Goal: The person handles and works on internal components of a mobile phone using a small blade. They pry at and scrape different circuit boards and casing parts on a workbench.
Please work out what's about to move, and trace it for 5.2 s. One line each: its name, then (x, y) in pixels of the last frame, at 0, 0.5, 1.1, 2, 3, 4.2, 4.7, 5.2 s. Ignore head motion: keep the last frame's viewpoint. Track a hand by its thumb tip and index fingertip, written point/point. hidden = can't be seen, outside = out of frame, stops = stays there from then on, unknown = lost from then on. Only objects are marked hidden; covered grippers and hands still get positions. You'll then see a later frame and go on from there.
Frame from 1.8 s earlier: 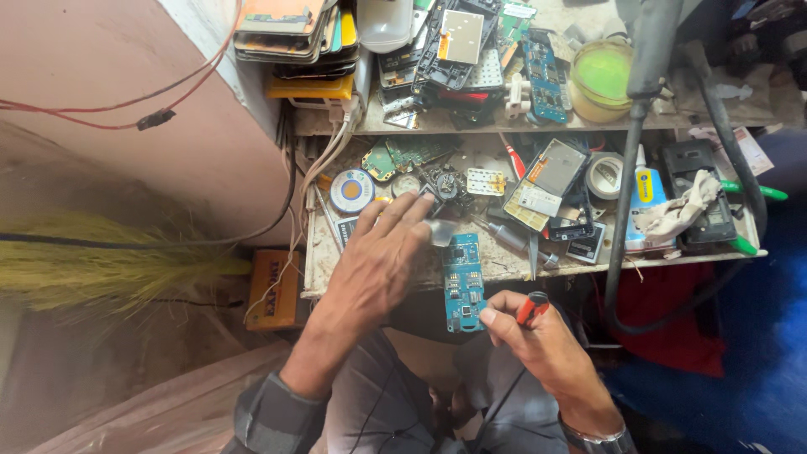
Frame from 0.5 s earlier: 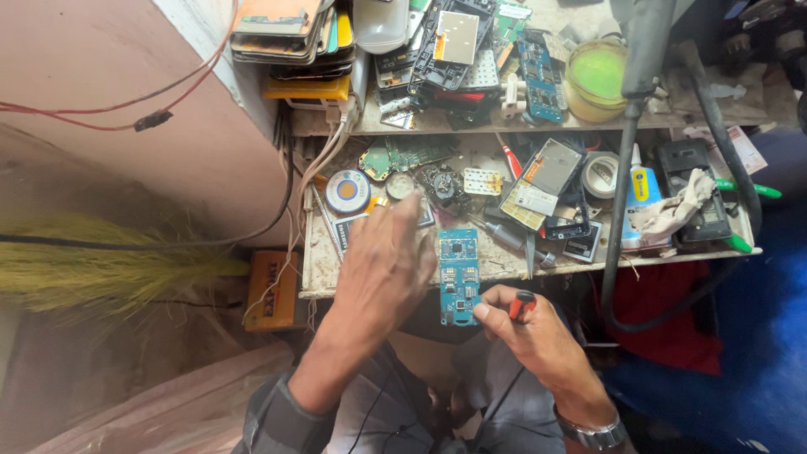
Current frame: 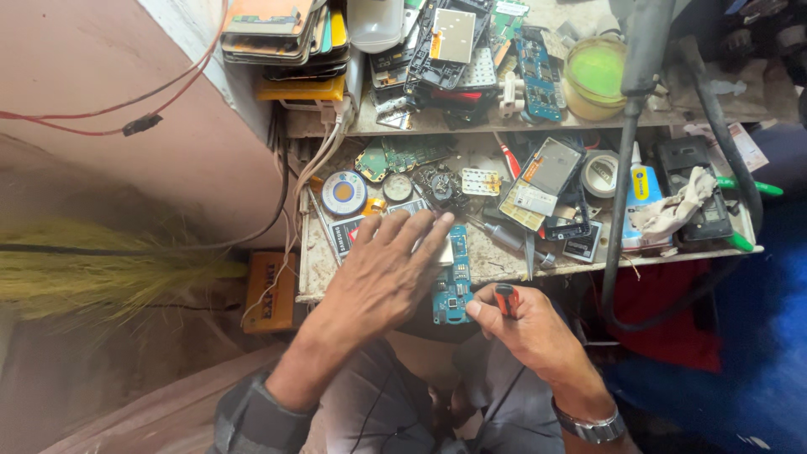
orange-handled blade: (507, 300) (510, 306) (516, 306) (521, 311) (605, 273) (564, 252) (579, 259) (629, 256)
blue phone circuit board: (453, 276) (456, 277) (459, 279) (456, 279) (451, 293) stops
silver phone display panel: (444, 252) (439, 252) (442, 248) (438, 251) (423, 260) stops
black phone casing with screen backing: (541, 184) (541, 184) (541, 184) (541, 184) (541, 184) (538, 178) (492, 163) (349, 232)
left hand: (436, 271)/(446, 213) (433, 280)/(444, 208) (433, 274)/(447, 201) (440, 278)/(449, 211) (418, 394)/(421, 370) (536, 202)/(513, 136) (484, 187)/(481, 159) (344, 243)/(347, 220)
right hand: (472, 309)/(475, 321) (476, 310)/(479, 323) (479, 315)/(479, 326) (481, 316)/(480, 322) (585, 266)/(584, 257) (591, 234)/(593, 214) (603, 231)/(608, 215) (636, 226)/(639, 213)

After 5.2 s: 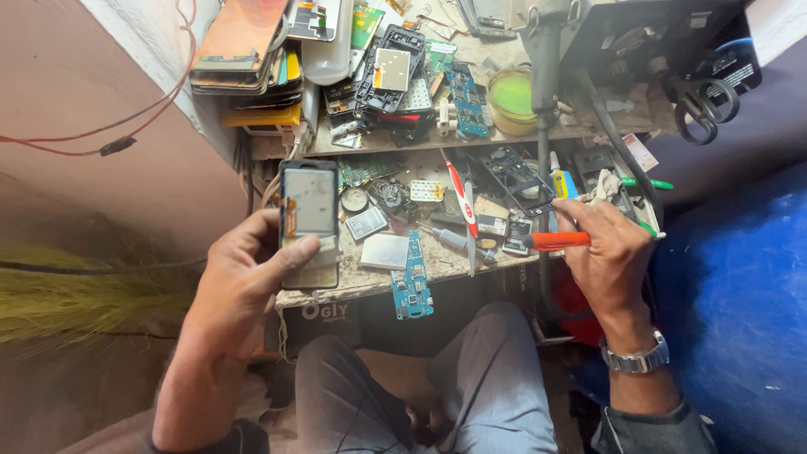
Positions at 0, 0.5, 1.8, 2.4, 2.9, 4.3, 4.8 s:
orange-handled blade: (559, 240) (508, 258) (468, 262) (454, 230) (509, 182) (473, 228) (448, 209)
black phone casing with screen backing: (309, 223) (286, 280) (305, 293) (311, 300) (230, 349) (296, 376) (313, 353)
small white and silver phone component: (492, 226) (492, 226) (444, 244) (451, 244) (472, 196) hidden (447, 247)
left hand: (309, 241)/(312, 224) (289, 296)/(291, 280) (316, 310)/(315, 292) (326, 318)/(325, 297) (247, 380)/(231, 348) (306, 396)/(300, 373) (325, 375)/(320, 351)
right hand: (561, 214)/(560, 202) (530, 241)/(516, 212) (459, 261)/(454, 239) (450, 244)/(453, 225) (478, 194)/(484, 177) (481, 242)/(481, 223) (444, 234)/(441, 229)

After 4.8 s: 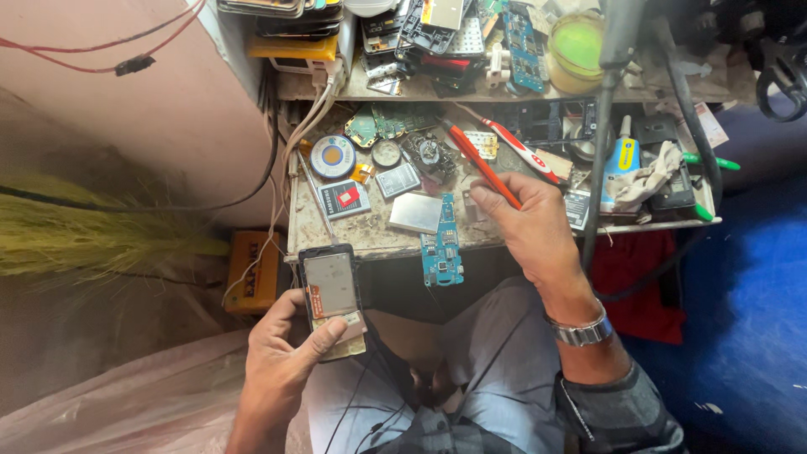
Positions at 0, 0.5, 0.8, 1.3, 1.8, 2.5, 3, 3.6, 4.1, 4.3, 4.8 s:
orange-handled blade: (483, 165) (474, 161) (475, 164) (471, 168) (471, 167) (475, 213) (481, 209) (563, 180) (578, 157) (547, 162) (523, 182)
black phone casing with screen backing: (333, 301) (341, 300) (345, 302) (348, 304) (348, 307) (348, 310) (346, 310) (347, 290) (331, 297) (341, 291) (340, 294)
small white and silver phone component: (477, 206) (459, 204) (459, 204) (461, 208) (456, 206) (455, 214) (454, 204) stops
red and white toothbrush: (511, 141) (511, 141) (511, 141) (511, 141) (511, 141) (511, 141) (511, 141) (511, 141) (524, 123) (514, 133) (519, 123)
left hand: (340, 325)/(334, 301) (347, 323)/(343, 303) (350, 325)/(345, 305) (352, 327)/(349, 306) (351, 329)/(349, 310) (352, 331)/(349, 312) (348, 332)/(346, 311) (352, 314)/(349, 290) (335, 321)/(333, 296) (346, 311)/(343, 287) (343, 315)/(341, 292)
right hand: (476, 192)/(472, 186) (465, 187)/(467, 183) (464, 188)/(467, 184) (460, 192)/(465, 185) (461, 188)/(467, 181) (475, 228)/(482, 218) (481, 221)/(487, 216) (562, 184)/(569, 160) (588, 170)/(584, 143) (574, 173)/(561, 153) (551, 189)/(543, 151)

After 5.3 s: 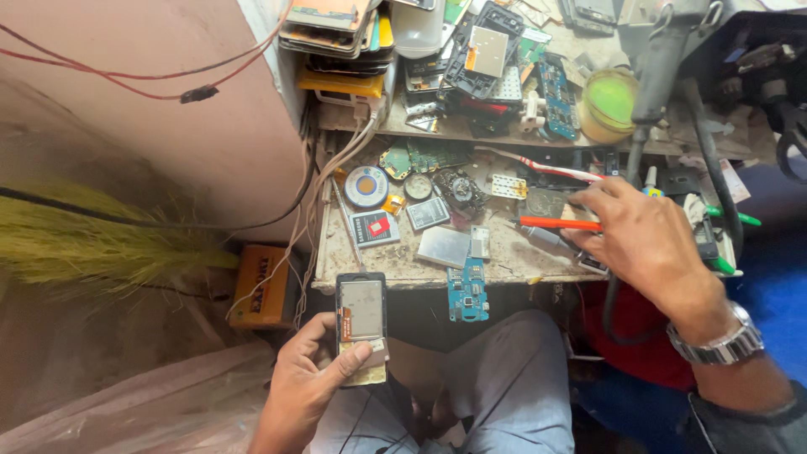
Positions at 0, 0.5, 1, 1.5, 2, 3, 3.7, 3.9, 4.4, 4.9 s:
orange-handled blade: (559, 223) (574, 225) (618, 216) (667, 194) (643, 205) (708, 205) (775, 247) (777, 258) (753, 261) (693, 281)
black phone casing with screen backing: (362, 329) (361, 339) (355, 346) (353, 348) (355, 347) (503, 160) (563, 195) (560, 205) (565, 201) (542, 212)
worn dark grey rectangular block: (550, 206) (561, 209) (577, 212) (615, 213) (600, 220) (666, 218) (707, 249) (707, 253) (690, 258) (632, 280)
left hand: (364, 349)/(364, 328) (364, 359)/(364, 338) (360, 368)/(359, 344) (356, 368)/(356, 346) (356, 368)/(357, 341) (501, 174)/(499, 146) (541, 197)/(552, 172) (536, 199)/(555, 182) (538, 169)/(544, 166) (433, 288)/(424, 275)
right hand: (567, 235)/(577, 200) (576, 241)/(587, 191) (600, 244)/(608, 199) (646, 224)/(643, 219) (628, 238)/(645, 217) (671, 247)/(685, 202) (708, 283)/(724, 236) (711, 288)/(726, 242) (692, 295)/(704, 242) (640, 314)/(647, 270)

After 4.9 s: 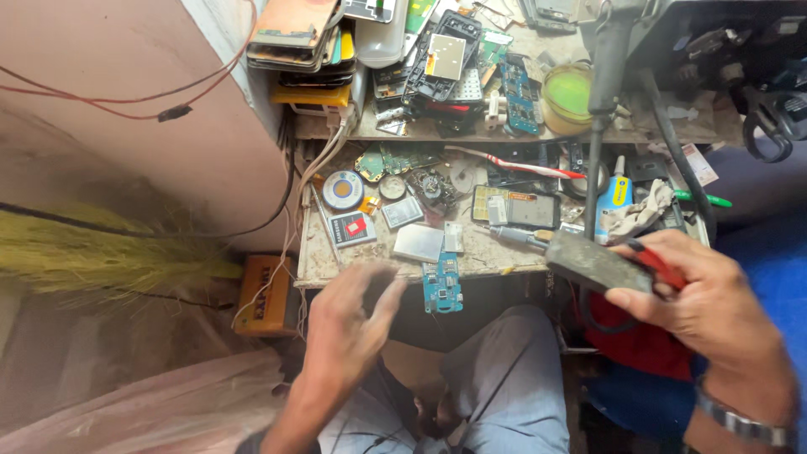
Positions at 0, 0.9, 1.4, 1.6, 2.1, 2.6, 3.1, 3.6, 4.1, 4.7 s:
orange-handled blade: (658, 264) (483, 223) (515, 208) (534, 209) (543, 217) (558, 226) (580, 235) (543, 237) (438, 220) (454, 190)
blue phone circuit board: (441, 279) (450, 286) (449, 280) (444, 277) (430, 277) (409, 255) (415, 252) (428, 256) stops
silver phone display panel: (419, 243) (419, 243) (416, 245) (417, 245) (416, 244) (416, 235) (425, 238) (427, 246) (428, 246) (409, 223)
worn dark grey rectangular block: (598, 266) (460, 237) (478, 230) (491, 227) (501, 231) (513, 236) (539, 230) (542, 215) (550, 225) (550, 225)
left hand: (401, 285)/(393, 273) (440, 316)/(446, 311) (435, 299)/(445, 301) (431, 300)/(440, 299) (406, 298)/(418, 292) (380, 253)/(383, 241) (386, 254)/(388, 243) (430, 278)/(410, 226) (435, 275)/(407, 232) (411, 254)/(396, 200)
right hand: (610, 300)/(615, 256) (470, 255)/(465, 215) (494, 249)/(490, 215) (508, 249)/(502, 209) (515, 252)/(515, 217) (529, 262)/(527, 231) (547, 254)/(557, 230) (538, 247)/(564, 206) (441, 228)/(455, 173) (467, 203)/(472, 167)

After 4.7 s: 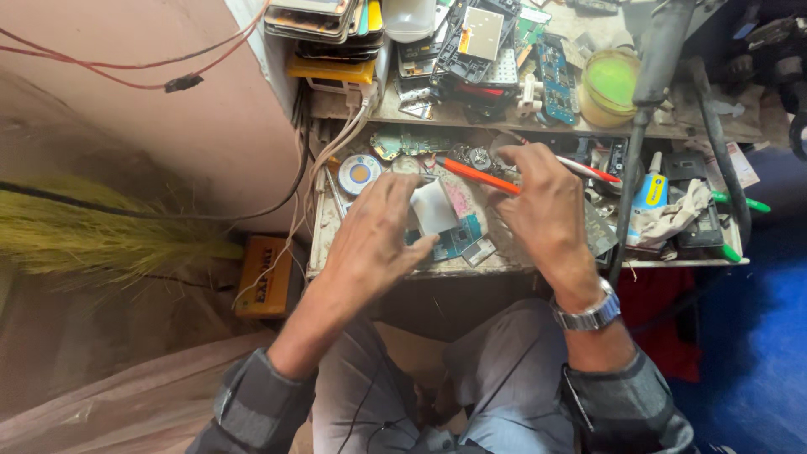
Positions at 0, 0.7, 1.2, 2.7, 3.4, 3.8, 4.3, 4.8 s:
orange-handled blade: (479, 175) (508, 260) (492, 263) (490, 266) (489, 265) (535, 267) (567, 266) (507, 242)
silver phone display panel: (432, 208) (446, 215) (448, 215) (451, 215) (452, 216) (451, 212) (452, 219) (453, 219)
left hand: (431, 241)/(419, 183) (438, 249)/(437, 182) (441, 245)/(437, 178) (439, 248)/(438, 182) (442, 247)/(441, 180) (436, 254)/(434, 204) (439, 256)/(438, 222) (445, 250)/(440, 226)
right hand: (492, 190)/(500, 152) (511, 263)/(508, 232) (514, 268)/(493, 225) (510, 271)/(491, 231) (504, 266)/(492, 233) (517, 258)/(527, 240) (541, 256)/(546, 241) (501, 248)/(493, 227)

